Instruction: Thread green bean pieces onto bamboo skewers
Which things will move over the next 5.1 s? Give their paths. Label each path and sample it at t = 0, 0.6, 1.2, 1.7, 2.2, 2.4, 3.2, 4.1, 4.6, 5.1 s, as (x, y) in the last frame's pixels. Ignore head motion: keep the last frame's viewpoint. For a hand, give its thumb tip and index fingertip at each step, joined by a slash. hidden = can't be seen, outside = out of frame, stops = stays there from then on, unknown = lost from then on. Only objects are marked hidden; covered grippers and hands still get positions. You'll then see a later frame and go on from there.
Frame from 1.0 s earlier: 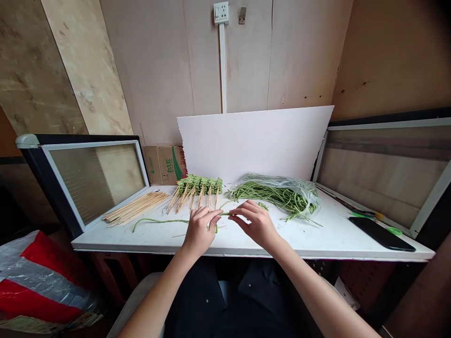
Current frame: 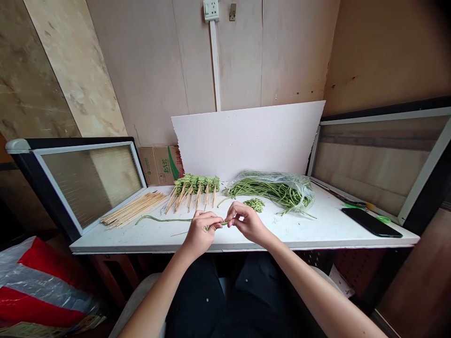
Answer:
long green bean: (182, 220) (184, 214) (185, 216) (185, 216) (184, 215) (183, 216) (179, 216) (187, 217) (180, 230) (183, 228)
green bean tip: hidden hidden hidden hidden (224, 214) (231, 207) (255, 201) hidden hidden hidden
left hand: (218, 221)/(225, 224) (222, 214)/(225, 218) (224, 209)/(225, 210) (221, 209)/(223, 212) (220, 209)/(221, 213) (214, 208)/(217, 212) (210, 202)/(206, 202) (225, 212)/(219, 195) (220, 210)/(221, 208) (222, 214)/(223, 216)
right hand: (225, 218)/(229, 225) (228, 211)/(229, 217) (230, 206)/(231, 212) (223, 209)/(228, 213) (224, 212)/(227, 216) (229, 204)/(233, 208) (253, 201)/(255, 202) (222, 214)/(220, 210) (230, 206)/(228, 208) (224, 212)/(225, 215)

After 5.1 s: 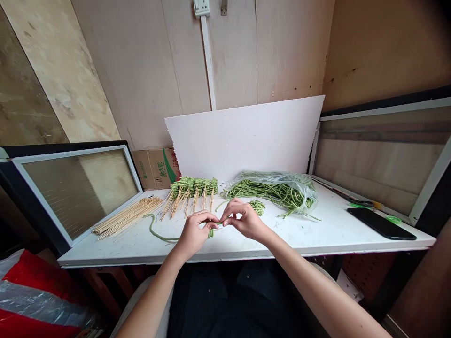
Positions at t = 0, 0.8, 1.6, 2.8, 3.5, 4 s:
short green bean piece: hidden hidden (221, 223) (252, 239) hidden hidden
left hand: (217, 222)/(219, 224) (216, 220)/(216, 220) (217, 222)/(217, 225) (219, 217)/(219, 214) (219, 217)/(219, 216) (218, 216)/(218, 209)
right hand: (219, 220)/(221, 223) (217, 223)/(218, 221) (219, 219)/(221, 223) (239, 239)/(236, 230) (247, 232)/(246, 230) (234, 239)/(233, 240)

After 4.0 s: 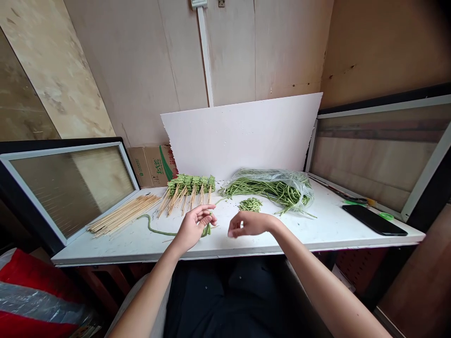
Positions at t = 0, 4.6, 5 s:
long green bean: (172, 234) (168, 223) (162, 240)
left hand: (214, 214)/(215, 207) (199, 198)/(204, 205) (205, 211)/(210, 209)

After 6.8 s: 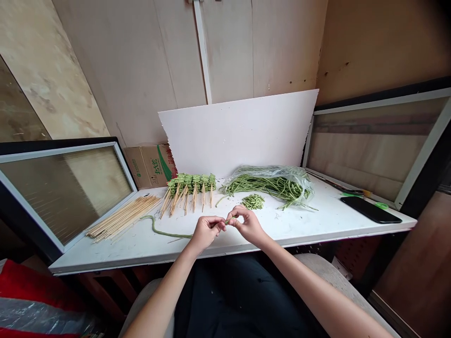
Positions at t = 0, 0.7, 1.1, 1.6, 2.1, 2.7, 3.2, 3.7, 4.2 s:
long green bean: (178, 236) (175, 239) (171, 239) (171, 238) (173, 237) (177, 232) (178, 234) (178, 237) (182, 227)
short green bean piece: hidden (227, 223) (249, 207) (251, 206) (228, 220) hidden hidden hidden hidden
left hand: (227, 222)/(226, 227) (222, 222)/(225, 229) (216, 214)/(216, 212) (220, 219)/(220, 212) (226, 225)/(224, 220) (222, 229)/(227, 232) (225, 228)/(226, 235) (224, 222)/(225, 225) (226, 224)/(225, 231)
right hand: (225, 219)/(227, 222) (226, 219)/(227, 223) (245, 206)/(248, 209) (246, 204)/(246, 212) (227, 219)/(227, 220) (228, 224)/(226, 228) (224, 224)/(226, 227) (228, 223)/(225, 224) (226, 220)/(227, 224)

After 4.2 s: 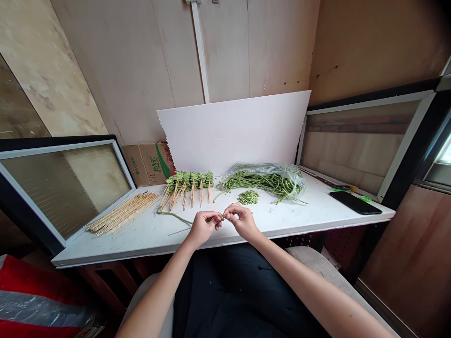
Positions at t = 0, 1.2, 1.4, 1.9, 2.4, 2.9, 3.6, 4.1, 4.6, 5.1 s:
short green bean piece: hidden hidden hidden hidden (226, 216) (248, 205) (245, 203) (224, 216) hidden hidden
short green bean piece: hidden hidden hidden hidden hidden hidden hidden hidden (226, 220) (233, 210)
left hand: (223, 215)/(223, 222) (223, 221)/(221, 212) (224, 222)/(222, 215) (223, 220)/(222, 218) (220, 219)/(222, 221) (225, 216)/(223, 217) (221, 215)/(222, 212) (224, 218)/(222, 214) (224, 220)/(223, 219) (222, 219)/(221, 221)
right hand: (223, 212)/(224, 215) (224, 221)/(223, 216) (225, 219)/(224, 220) (221, 221)/(222, 219) (224, 213)/(223, 217) (243, 204)/(245, 205) (240, 202)/(240, 207) (224, 215)/(224, 216) (223, 218)/(224, 220) (231, 210)/(232, 212)

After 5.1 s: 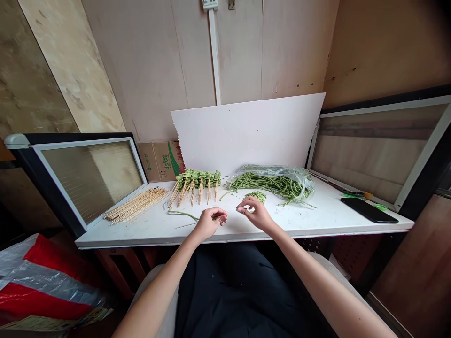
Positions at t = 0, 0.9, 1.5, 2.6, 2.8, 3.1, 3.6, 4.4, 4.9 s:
short green bean piece: hidden hidden hidden (232, 222) (250, 208) (252, 210) (252, 215) hidden hidden
left hand: (229, 216)/(227, 218) (229, 217)/(230, 212) (225, 215)/(225, 213) (226, 222)/(231, 227) (221, 222)/(227, 227) (224, 220)/(227, 221) (224, 221)/(226, 221) (224, 219)/(227, 215) (225, 217)/(226, 217)
right hand: (238, 208)/(238, 210) (234, 216)/(235, 215) (232, 212)/(232, 212) (230, 217)/(232, 220) (245, 208)/(247, 211) (248, 211)/(251, 209) (246, 214)/(250, 213) (230, 213)/(229, 213) (226, 218)/(229, 217)

